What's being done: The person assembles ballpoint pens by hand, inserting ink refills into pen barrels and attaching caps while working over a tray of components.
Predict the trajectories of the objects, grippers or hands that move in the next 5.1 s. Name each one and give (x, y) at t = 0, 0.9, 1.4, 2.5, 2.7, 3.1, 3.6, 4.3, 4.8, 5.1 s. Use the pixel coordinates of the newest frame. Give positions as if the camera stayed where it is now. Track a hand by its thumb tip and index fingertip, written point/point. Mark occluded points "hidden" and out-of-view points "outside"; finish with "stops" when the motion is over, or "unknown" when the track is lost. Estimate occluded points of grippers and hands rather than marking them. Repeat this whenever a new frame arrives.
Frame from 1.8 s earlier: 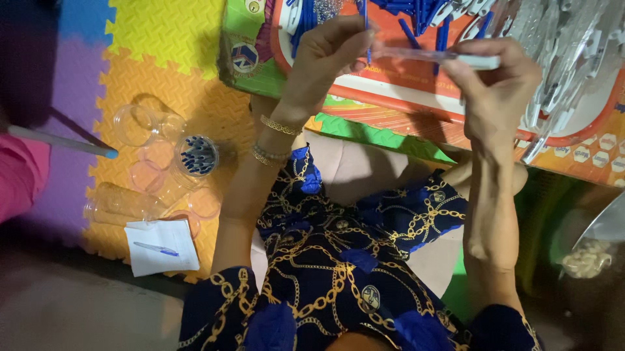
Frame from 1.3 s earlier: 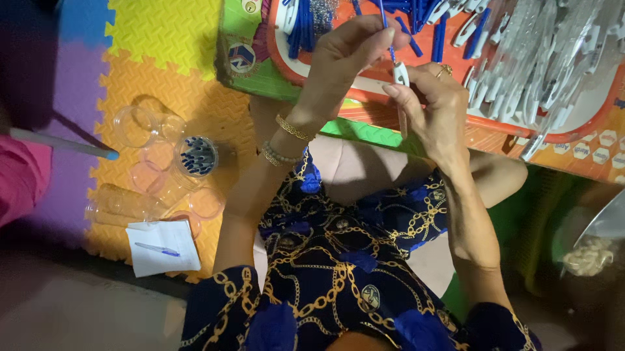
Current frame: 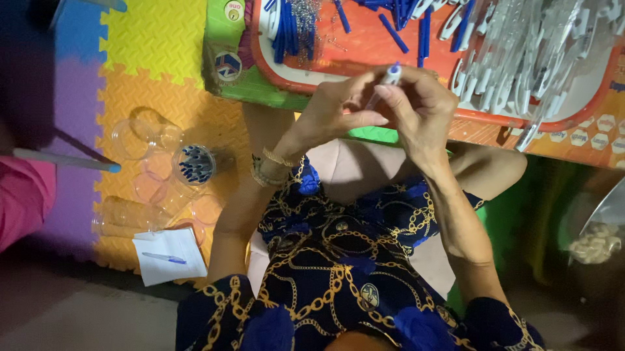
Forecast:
clear pen barrel with white clip: (383, 88) (367, 92) (374, 96) (371, 97) (370, 96) (373, 99) (382, 104) stops
blue pen plunger tube: (427, 34) (447, 40) (428, 76) (460, 81) (458, 85) (432, 78) (431, 93) (451, 74) (443, 77) (441, 86)
left hand: (384, 119)/(389, 74) (367, 99)/(379, 74) (381, 106)/(389, 80) (364, 90)/(390, 78) (365, 90)/(390, 78) (369, 91)/(392, 80) (377, 102)/(400, 92) (377, 97)/(404, 92) (377, 100)/(402, 92) (375, 104)/(398, 94)
right hand: (380, 86)/(384, 72) (439, 47)/(445, 58) (433, 89)/(439, 78) (466, 65)/(495, 53) (456, 71)/(479, 54) (426, 81)/(428, 77) (424, 97)/(421, 90) (448, 72)/(456, 67) (453, 67)/(451, 72) (450, 81)/(447, 84)

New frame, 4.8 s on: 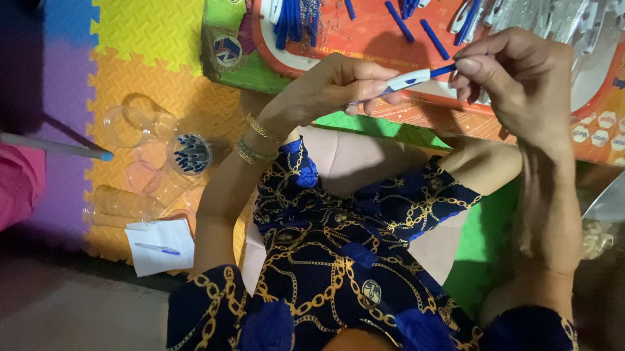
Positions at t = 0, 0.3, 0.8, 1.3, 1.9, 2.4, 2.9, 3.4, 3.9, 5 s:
clear pen barrel with white clip: (388, 89) (386, 93) (379, 88) (370, 87) (345, 88) (351, 89) (354, 88) (360, 87) (368, 89) (366, 88)
blue pen plunger tube: (451, 68) (448, 77) (460, 68) (431, 72) (397, 76) (406, 68) (409, 68) (413, 68) (409, 76) (392, 65)
left hand: (383, 89)/(409, 82) (380, 94)/(404, 85) (372, 88)/(394, 80) (367, 87)/(389, 84) (342, 91)/(361, 84) (348, 92)/(365, 91) (350, 91)/(369, 82) (356, 91)/(376, 87) (364, 90)/(387, 84) (364, 92)/(375, 101)
right hand: (461, 58)/(459, 63) (457, 72)/(453, 76) (493, 52)/(490, 56) (459, 53)/(457, 60) (418, 53)/(418, 68) (428, 43)/(434, 62) (431, 39)/(436, 62) (432, 51)/(425, 57) (419, 66)/(413, 76) (415, 68)/(412, 58)

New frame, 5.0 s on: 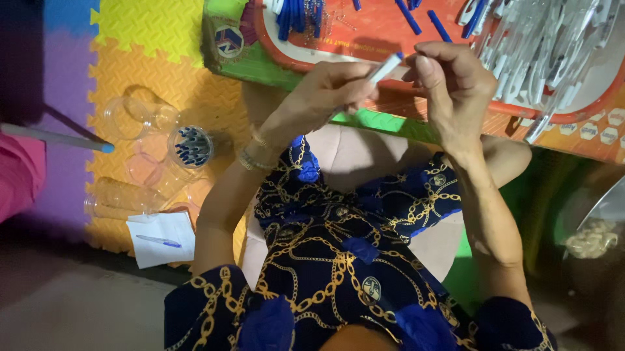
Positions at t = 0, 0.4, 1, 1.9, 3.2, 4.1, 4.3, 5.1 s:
clear pen barrel with white clip: (371, 81) (326, 95) (162, 150) hidden hidden hidden hidden hidden
blue pen plunger tube: (399, 57) (344, 57) (142, 152) hidden hidden hidden hidden hidden
thin blue ink refill: hidden hidden hidden hidden (270, 28) (308, 21) (314, 17) (424, 35)
left hand: (370, 85)/(380, 95) (329, 92)/(339, 89) (162, 142)/(157, 146) (190, 128)/(183, 122) (291, 43)/(291, 39) (334, 35)/(328, 34) (338, 34)/(336, 31) (403, 70)/(411, 60)
right hand: (423, 61)/(420, 50) (393, 76)/(392, 58) (445, 16)/(452, 20) outside (360, 27)/(363, 30) (372, 56)/(370, 57) (374, 55)/(372, 54) (382, 74)/(431, 17)

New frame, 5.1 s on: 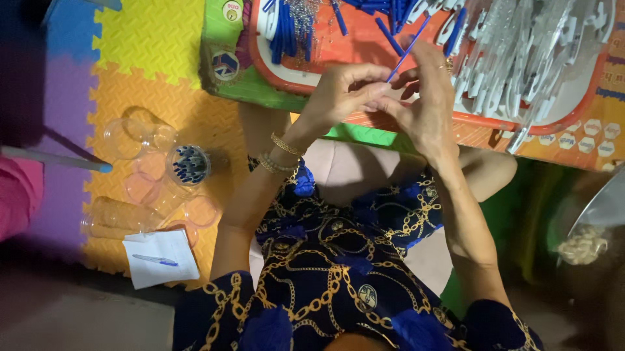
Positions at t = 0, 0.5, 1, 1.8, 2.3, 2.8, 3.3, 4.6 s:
thin blue ink refill: (404, 56) (422, 85) (455, 103) (493, 118) (513, 110) (566, 90) (570, 96) hidden
clear pen barrel with white clip: hidden hidden hidden hidden hidden (462, 38) (457, 69) (364, 97)
left hand: (386, 87)/(394, 78) (402, 106)/(409, 95) (431, 107)/(434, 89) (465, 35)/(462, 38) (481, 21)/(471, 32) (477, 50)/(502, 54) (456, 79)/(483, 73) (370, 96)/(380, 76)
right hand: (368, 92)/(409, 40) (412, 83)/(472, 29) (467, 101)/(451, 95) (511, 119)/(500, 111) (536, 112)/(525, 107) (593, 94)/(575, 88) (597, 97)/(575, 90) (440, 73)/(437, 60)

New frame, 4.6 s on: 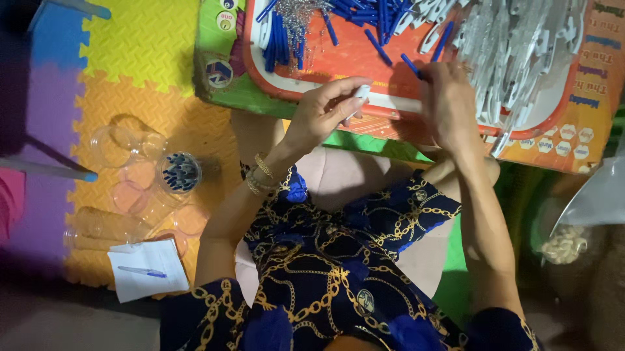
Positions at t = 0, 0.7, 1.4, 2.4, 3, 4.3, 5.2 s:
clear pen barrel with white clip: (354, 103) (360, 99) (358, 101) (361, 110) (357, 118) (349, 133) (351, 126)
blue pen plunger tube: (412, 66) (413, 97) (406, 106) (415, 97) (413, 102) (414, 107) (409, 115)
left hand: (360, 102)/(370, 84) (372, 107)/(381, 75) (389, 104)/(395, 105) (375, 104)/(364, 123) (376, 112)/(387, 117) (378, 114)/(390, 131) (368, 126)/(377, 136)
right hand: (425, 81)/(422, 69) (436, 97)/(433, 96) (416, 104)/(411, 97) (441, 92)/(431, 87) (429, 97)/(414, 95) (432, 94)/(419, 100) (427, 108)/(413, 107)

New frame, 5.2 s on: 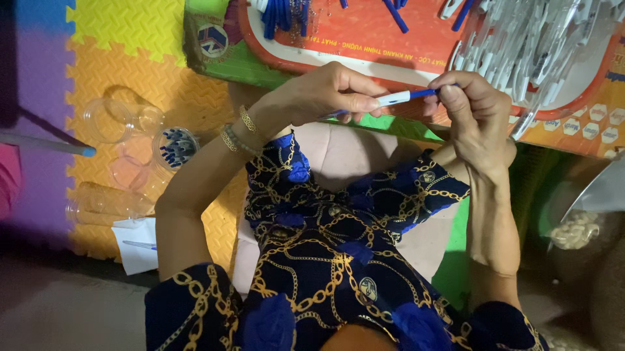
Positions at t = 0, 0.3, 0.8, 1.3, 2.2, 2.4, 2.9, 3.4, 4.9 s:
clear pen barrel with white clip: (359, 105) (359, 106) (358, 108) (367, 108) (362, 108) (361, 111) (368, 115) (363, 117) (373, 121)
blue pen plunger tube: (425, 94) (420, 94) (419, 85) (418, 90) (416, 75) (409, 81) (420, 84) (410, 89) (429, 100)
left hand: (378, 106)/(388, 117) (377, 110)/(391, 112) (378, 101)/(393, 100) (383, 102)/(399, 99) (381, 95)/(393, 88) (384, 98)/(396, 91) (385, 101)/(400, 101) (385, 103)/(395, 99) (393, 112)/(405, 108)
right hand: (448, 86)/(431, 85) (437, 85)/(425, 88) (433, 81)/(428, 73) (422, 91)/(417, 79) (425, 79)/(423, 70) (418, 84)/(412, 81) (426, 80)/(435, 73) (415, 91)/(411, 88) (448, 87)/(440, 94)

